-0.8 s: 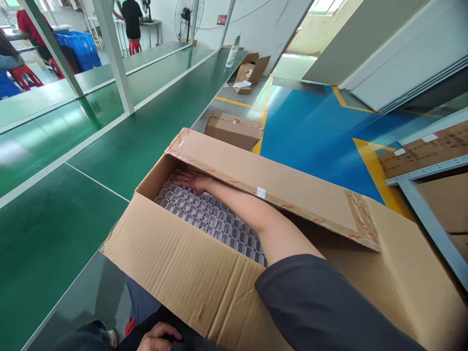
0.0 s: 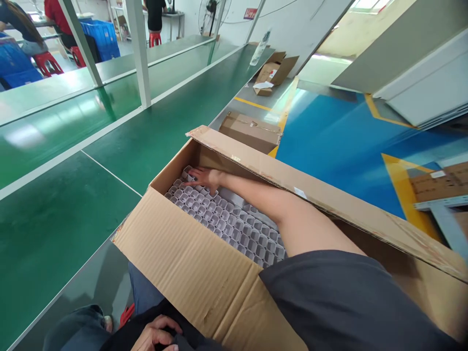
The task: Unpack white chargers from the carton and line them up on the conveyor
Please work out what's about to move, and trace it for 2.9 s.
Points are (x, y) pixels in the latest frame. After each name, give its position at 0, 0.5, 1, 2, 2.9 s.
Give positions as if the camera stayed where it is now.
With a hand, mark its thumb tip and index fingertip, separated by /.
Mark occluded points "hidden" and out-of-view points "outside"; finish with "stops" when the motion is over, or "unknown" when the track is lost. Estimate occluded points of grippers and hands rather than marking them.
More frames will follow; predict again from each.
row of six white chargers: (191, 176) (211, 186) outside hidden hidden
left hand: outside (228, 328)/(236, 323) outside unknown
right hand: (277, 193)/(251, 185) (305, 211)/(281, 156) outside/(228, 312) outside outside

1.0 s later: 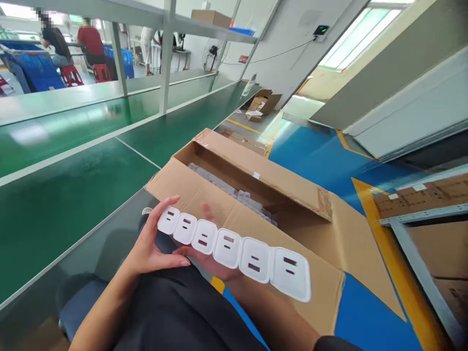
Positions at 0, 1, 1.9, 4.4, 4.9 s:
row of six white chargers: (222, 247) outside outside outside hidden
left hand: (253, 264)/(234, 198) outside outside outside outside
right hand: (284, 228)/(257, 202) (101, 321)/(82, 343) (80, 347)/(78, 346) outside outside

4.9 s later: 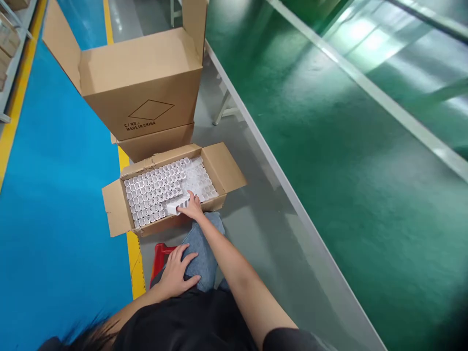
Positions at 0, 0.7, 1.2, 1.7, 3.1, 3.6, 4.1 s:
row of six white chargers: (178, 205) (182, 190) hidden hidden hidden hidden hidden
left hand: (263, 276)/(262, 254) (255, 270)/(255, 251) (256, 269)/(258, 251) (255, 270)/(256, 252) (315, 292)/(334, 287) unknown
right hand: (244, 208)/(253, 191) (230, 201)/(245, 187) (243, 194)/(252, 189) (246, 189)/(250, 178) unknown

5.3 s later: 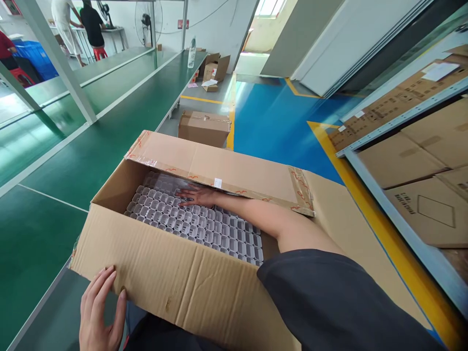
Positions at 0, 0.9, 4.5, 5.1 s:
row of four white chargers: hidden hidden (201, 203) outside
left hand: (189, 287)/(182, 267) (193, 290)/(185, 270) (195, 290)/(186, 273) outside
right hand: (269, 201)/(246, 204) (271, 198)/(247, 201) (267, 193)/(266, 192) outside

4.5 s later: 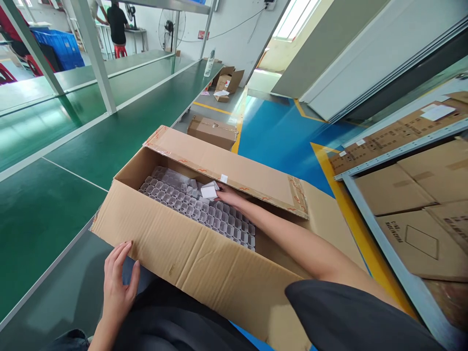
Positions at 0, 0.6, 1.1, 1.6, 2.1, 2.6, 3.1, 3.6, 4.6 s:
row of four white chargers: (210, 190) outside hidden hidden hidden hidden hidden hidden hidden
left hand: (203, 259)/(198, 241) outside unknown
right hand: (273, 188)/(271, 188) (228, 328)/(219, 313) unknown

